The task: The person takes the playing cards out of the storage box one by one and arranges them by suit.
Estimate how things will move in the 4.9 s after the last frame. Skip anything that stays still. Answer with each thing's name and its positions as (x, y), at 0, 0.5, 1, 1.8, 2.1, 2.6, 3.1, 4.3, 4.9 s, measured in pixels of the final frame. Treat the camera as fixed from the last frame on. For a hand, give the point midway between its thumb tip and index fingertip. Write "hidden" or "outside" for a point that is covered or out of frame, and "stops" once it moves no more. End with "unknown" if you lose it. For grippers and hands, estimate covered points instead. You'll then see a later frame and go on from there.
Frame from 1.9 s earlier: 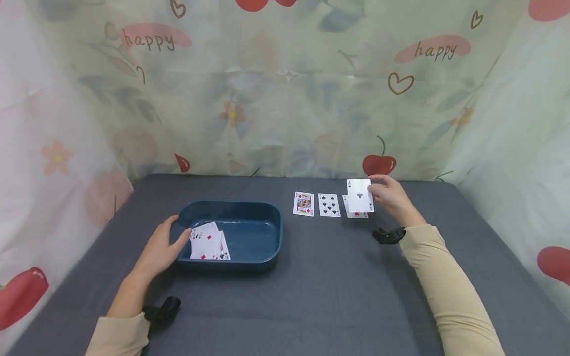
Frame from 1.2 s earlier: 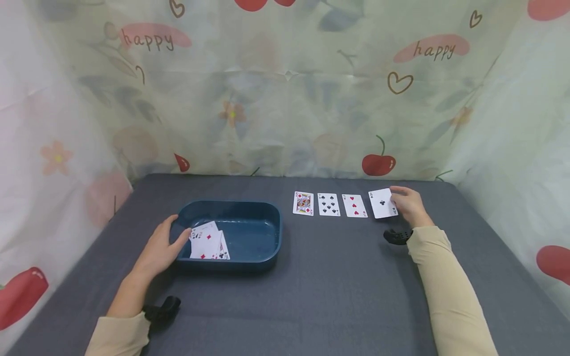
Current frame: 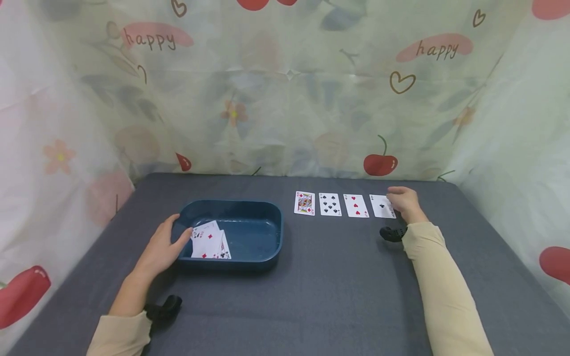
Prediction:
two of diamonds card: (207, 242) (207, 242) (207, 242) (207, 242) (207, 242) (207, 242) (208, 243) (200, 233) (222, 208)
right hand: (385, 192) (342, 185) (290, 190) (229, 202) (221, 208) (213, 218) (214, 227) (217, 226) (236, 196)

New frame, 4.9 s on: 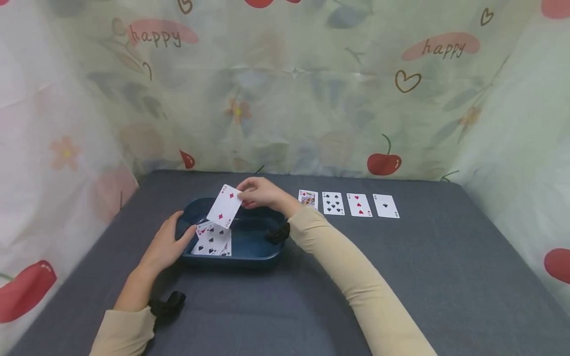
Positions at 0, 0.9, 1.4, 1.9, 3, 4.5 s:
two of diamonds card: (225, 206) (288, 195) (306, 207) (309, 223) (308, 231) (308, 231)
right hand: (240, 194) (298, 181) (314, 191) (316, 207) (319, 212) (235, 202)

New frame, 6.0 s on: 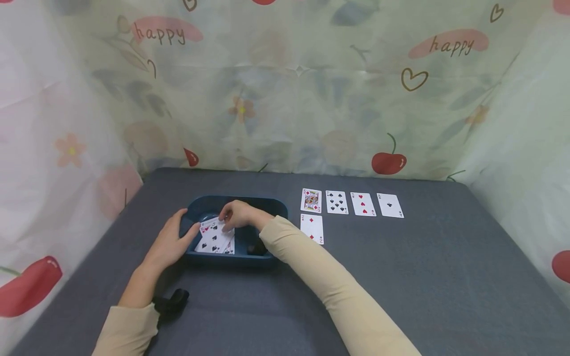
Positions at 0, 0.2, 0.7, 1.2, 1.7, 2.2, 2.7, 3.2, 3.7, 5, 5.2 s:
five of spades card: (215, 238) (215, 238) (215, 241) (213, 241) (224, 220) (243, 207) (265, 200) (289, 200) (315, 202) (341, 228) (341, 229)
right hand: (225, 224) (226, 225) (228, 228) (227, 227) (235, 206) (254, 192) (276, 187) (300, 186) (325, 188) (343, 211) (343, 212)

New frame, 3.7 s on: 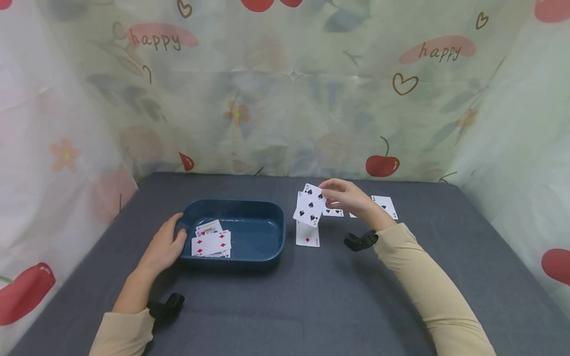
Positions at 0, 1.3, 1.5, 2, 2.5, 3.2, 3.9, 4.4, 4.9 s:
five of spades card: (310, 205) (336, 229) stops
right hand: (320, 191) (338, 213) (338, 214) (339, 208) (308, 202) (248, 203) (226, 214) (223, 224) (224, 231)

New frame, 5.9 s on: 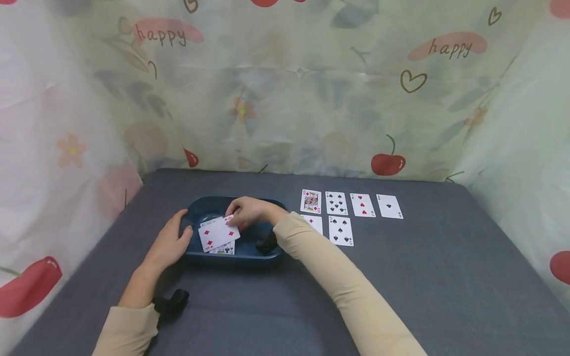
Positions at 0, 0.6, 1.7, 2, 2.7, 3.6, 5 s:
four of diamonds card: (219, 233) (231, 222) (304, 207) (316, 218) (313, 258) (310, 271) (310, 271)
right hand: (231, 220) (241, 207) (304, 188) (313, 197) (308, 235) (309, 235) (238, 207)

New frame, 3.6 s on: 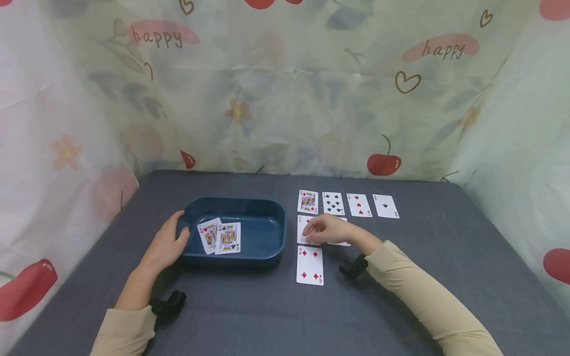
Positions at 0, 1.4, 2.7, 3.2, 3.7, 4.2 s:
right hand: (306, 235) (235, 208) (232, 228) (235, 233) (237, 234) (234, 219)

